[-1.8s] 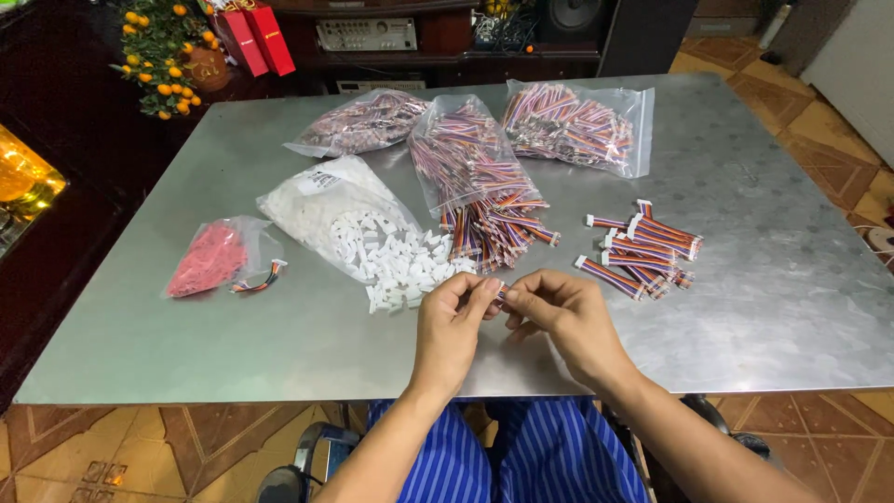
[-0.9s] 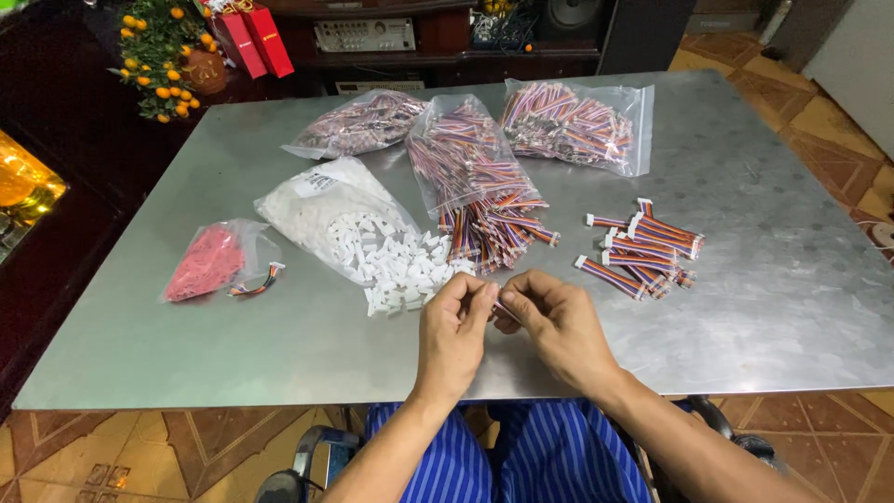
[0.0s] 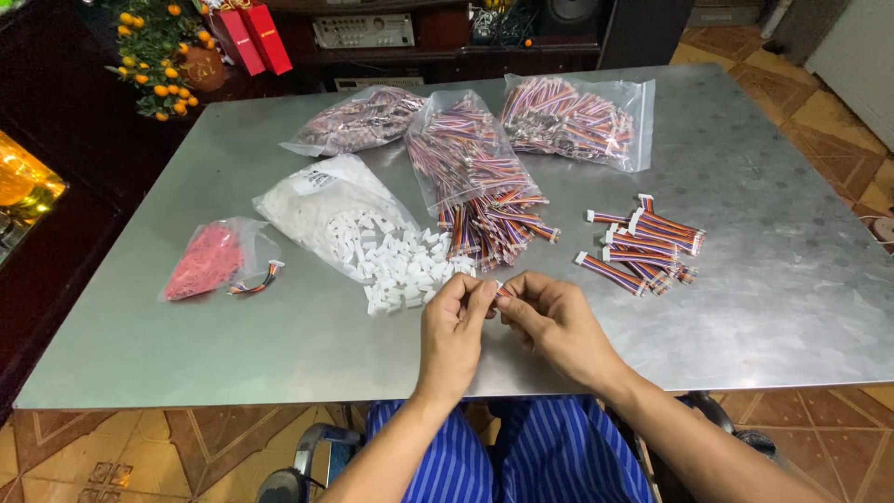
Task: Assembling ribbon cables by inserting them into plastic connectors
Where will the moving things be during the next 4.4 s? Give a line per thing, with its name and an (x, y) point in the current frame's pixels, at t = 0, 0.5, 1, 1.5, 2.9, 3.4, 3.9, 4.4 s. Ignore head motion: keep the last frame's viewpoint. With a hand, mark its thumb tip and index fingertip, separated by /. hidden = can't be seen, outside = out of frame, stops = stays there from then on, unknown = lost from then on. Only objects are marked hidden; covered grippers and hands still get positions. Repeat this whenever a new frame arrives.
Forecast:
multicolored ribbon cable: (535, 225) (535, 225) (538, 224) (541, 223) (523, 311) (514, 333) (525, 337) (512, 317)
left hand: (491, 281)/(494, 305) (489, 280)/(491, 303) (481, 290)/(483, 287) (482, 290)/(487, 288) (522, 336)/(521, 340) (504, 299)/(505, 305) (508, 307)/(503, 309) (497, 301)/(490, 307)
right hand: (498, 301)/(502, 313) (502, 296)/(502, 311) (554, 226)/(546, 211) (540, 226)/(540, 218) (512, 301)/(521, 312) (494, 313)/(511, 334) (502, 318)/(520, 331) (499, 313)/(506, 326)

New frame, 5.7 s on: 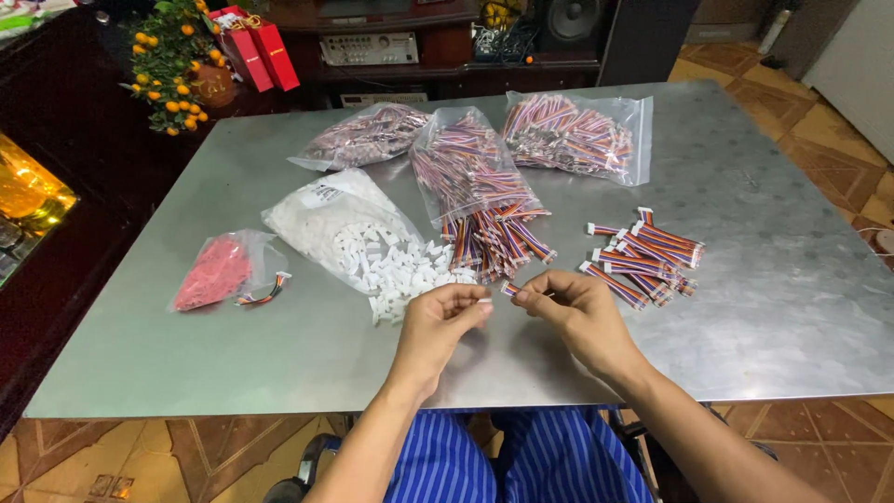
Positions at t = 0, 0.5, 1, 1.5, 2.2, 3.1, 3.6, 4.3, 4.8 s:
multicolored ribbon cable: (528, 296) (524, 294) (525, 297) (526, 302) (527, 306) (523, 305) (522, 305) (511, 316) (510, 312)
small white plastic connector: (483, 300) (495, 282) (502, 288) (507, 295) (503, 300) stops
left hand: (491, 308)/(488, 293) (493, 284)/(497, 272) (496, 287)/(505, 272) (500, 292)/(506, 278) (499, 307)/(505, 287) (500, 306)/(506, 289) (495, 299)/(503, 287) (500, 299)/(505, 313) (495, 294)/(499, 315)
right hand: (511, 297)/(512, 301) (522, 296)/(520, 301) (517, 300)/(517, 306) (519, 303)/(521, 315) (521, 309)/(517, 309) (513, 318)/(515, 321) (512, 311)/(516, 317) (503, 308)/(504, 317) (504, 316)/(507, 325)

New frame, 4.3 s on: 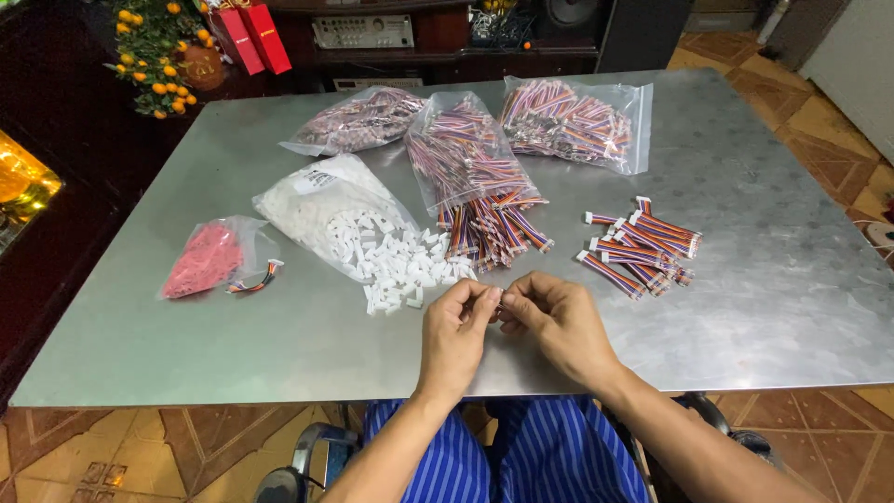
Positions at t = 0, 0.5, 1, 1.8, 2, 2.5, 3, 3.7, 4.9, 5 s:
multicolored ribbon cable: (531, 231) (531, 231) (531, 231) (533, 228) (539, 238) (510, 275) (520, 301) (514, 328) (535, 282) (530, 284)
left hand: (497, 288)/(502, 302) (491, 283)/(496, 304) (485, 284)/(489, 305) (475, 289)/(480, 282) (484, 292)/(489, 288) (503, 311)/(505, 313) (511, 331)/(511, 338) (516, 302)/(510, 302) (418, 318)/(408, 295) (417, 311)/(412, 299)
right hand: (499, 298)/(500, 307) (501, 306)/(503, 314) (503, 302)/(500, 309) (540, 242)/(538, 228) (556, 244)/(548, 231) (504, 303)/(499, 293) (503, 302)/(509, 308) (494, 319)/(504, 328) (524, 281)/(525, 291) (520, 284)/(521, 292)

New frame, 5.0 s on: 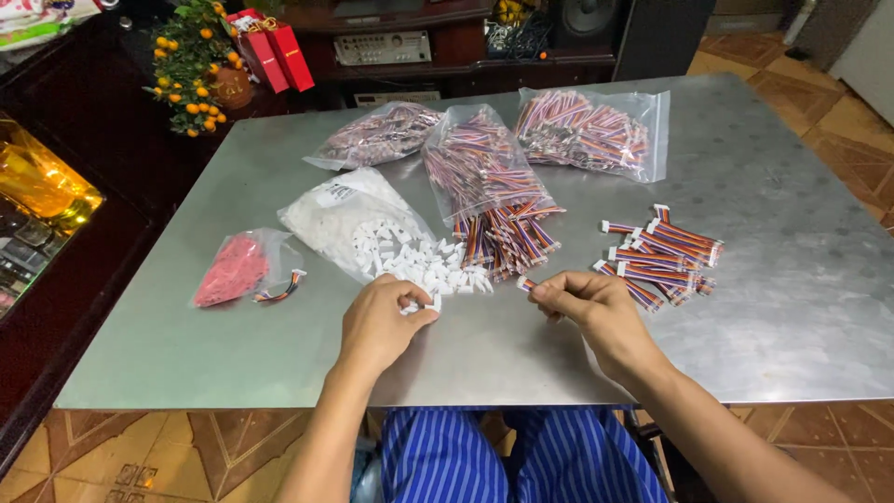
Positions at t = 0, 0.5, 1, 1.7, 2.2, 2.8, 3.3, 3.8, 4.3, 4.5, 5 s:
multicolored ribbon cable: (543, 293) (535, 297) (550, 292) (546, 299) (548, 300) (542, 306) (534, 308) (531, 306) (531, 302) (530, 300) (520, 299)
small white plastic connector: (432, 305) (467, 296) (507, 286) (512, 287) (516, 291) (523, 299) (515, 302) (514, 302) (514, 298) stops
left hand: (433, 320)/(428, 308) (500, 309)/(500, 304) (502, 284)/(504, 276) (506, 286)/(514, 273) (509, 287)/(517, 276) (517, 305)/(523, 283) (508, 309)/(516, 290) (512, 305)/(517, 288) (511, 304)/(515, 285) (506, 301)/(512, 281) (508, 283)/(515, 285)
right hand: (534, 293)/(535, 302) (521, 298)/(521, 307) (534, 287)/(533, 296) (527, 298)/(527, 305) (530, 299)/(532, 308) (534, 307)/(536, 320) (526, 305)/(526, 311) (523, 305)/(524, 314) (522, 312)/(527, 316) (523, 306)/(526, 309) (518, 303)/(522, 303)

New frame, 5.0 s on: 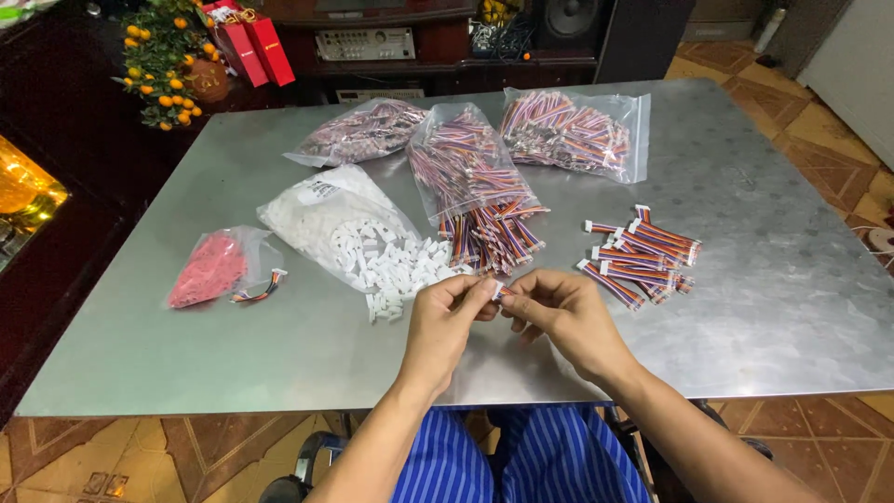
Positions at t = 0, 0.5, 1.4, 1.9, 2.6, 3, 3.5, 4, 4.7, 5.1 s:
multicolored ribbon cable: (507, 298) (509, 310) (504, 300) (608, 255) hidden hidden hidden hidden hidden hidden
multicolored ribbon cable: hidden hidden hidden hidden hidden hidden (536, 237) (519, 283) (519, 307) (514, 328)
left hand: (494, 281)/(502, 283) (496, 287)/(502, 303) (486, 281)/(491, 307) (484, 287)/(488, 282) (490, 300)/(496, 296) (491, 303)/(497, 300) (490, 302)/(496, 298) (514, 318)/(516, 319) (520, 337)/(517, 350) (508, 311)/(506, 296)
right hand: (504, 301)/(508, 301) (502, 294)/(499, 306) (496, 304)/(500, 313) (587, 264)/(587, 258) (526, 247)/(531, 244) (518, 256)/(524, 247) (541, 238)/(538, 232) (518, 312)/(516, 309) (512, 313)/(518, 321) (505, 322)/(515, 333)

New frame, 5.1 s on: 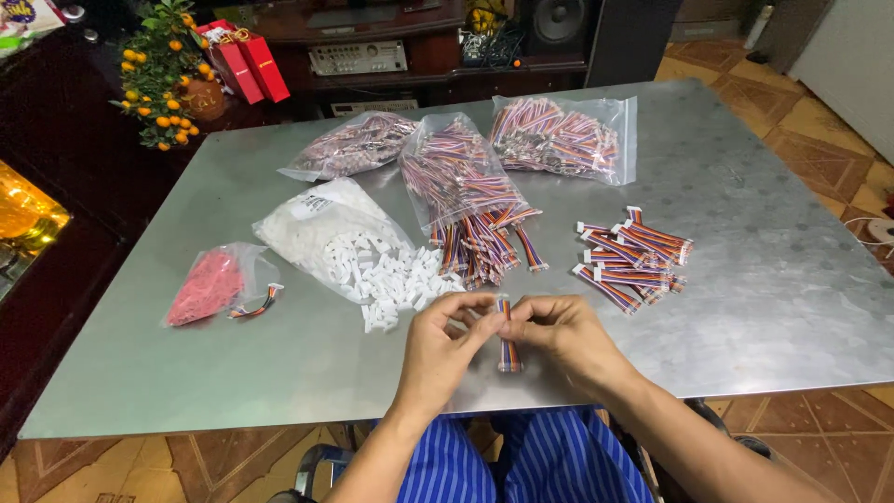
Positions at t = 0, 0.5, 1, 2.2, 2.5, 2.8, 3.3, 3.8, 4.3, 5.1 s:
multicolored ribbon cable: (507, 334) (516, 355) (498, 327) (518, 294) (520, 296) (520, 302) (523, 305) (518, 306) stops
small white plastic connector: hidden hidden hidden (488, 289) (483, 290) (487, 289) (490, 295) (497, 300) stops
left hand: (500, 317)/(498, 302) (503, 320)/(501, 326) (486, 314)/(483, 323) (486, 293)/(482, 284) (480, 287)/(483, 276) (480, 288)/(485, 275) (485, 291)/(492, 280) (493, 304)/(496, 283) (490, 313)/(495, 294) (491, 310)/(492, 293)
right hand: (498, 328)/(508, 339) (497, 339)/(518, 350) (494, 323)/(495, 337) (509, 295)/(509, 303) (506, 293)/(504, 301) (503, 301)/(504, 308) (502, 305)/(504, 313) (511, 306)/(513, 320) (510, 310)/(510, 317) (505, 312)/(510, 320)

